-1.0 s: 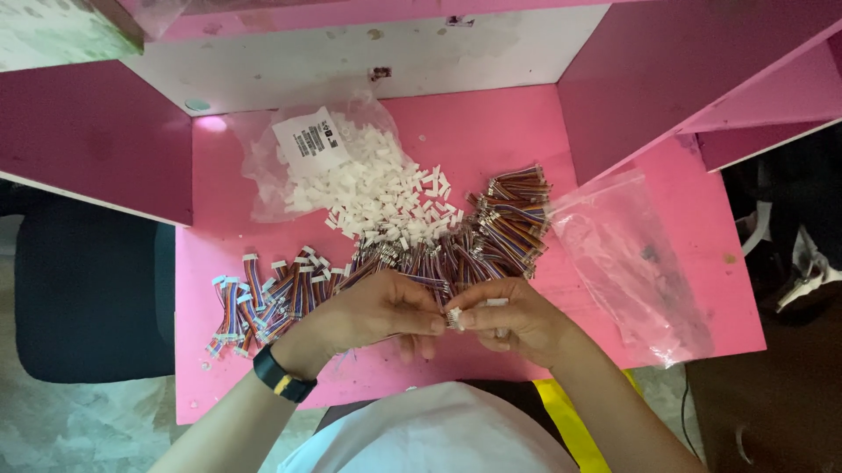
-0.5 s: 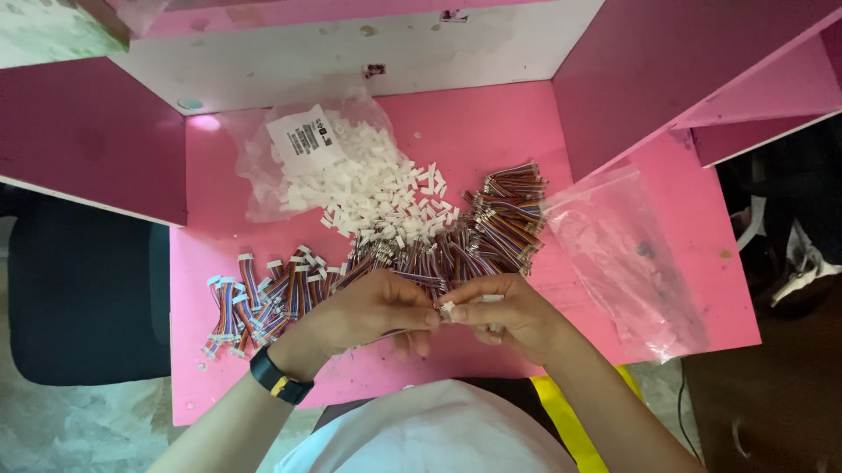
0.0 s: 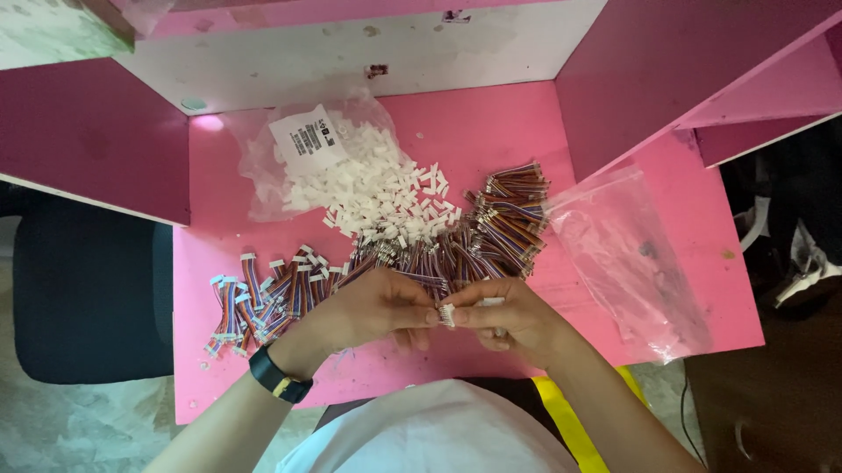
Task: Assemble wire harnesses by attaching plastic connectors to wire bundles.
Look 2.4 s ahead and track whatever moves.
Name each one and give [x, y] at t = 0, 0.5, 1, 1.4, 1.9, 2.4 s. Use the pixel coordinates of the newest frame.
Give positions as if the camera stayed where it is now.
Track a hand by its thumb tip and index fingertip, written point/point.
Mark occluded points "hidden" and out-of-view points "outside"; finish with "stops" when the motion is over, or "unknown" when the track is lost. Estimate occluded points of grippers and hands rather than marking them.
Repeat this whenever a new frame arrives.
small white plastic connector: [447, 314] [440, 303] [439, 303] [441, 291] [436, 298] [432, 299]
multicolored wire bundle: [434, 318] [431, 307] [429, 305] stops
left hand: [432, 320]/[432, 328] [428, 316]/[422, 339] [430, 305]/[428, 328] [421, 305]/[423, 322] stops
right hand: [457, 322]/[450, 305] [441, 316]/[441, 301] [442, 313]/[439, 298] [446, 303]/[441, 287] [439, 311]/[434, 294] [438, 308]/[431, 296]

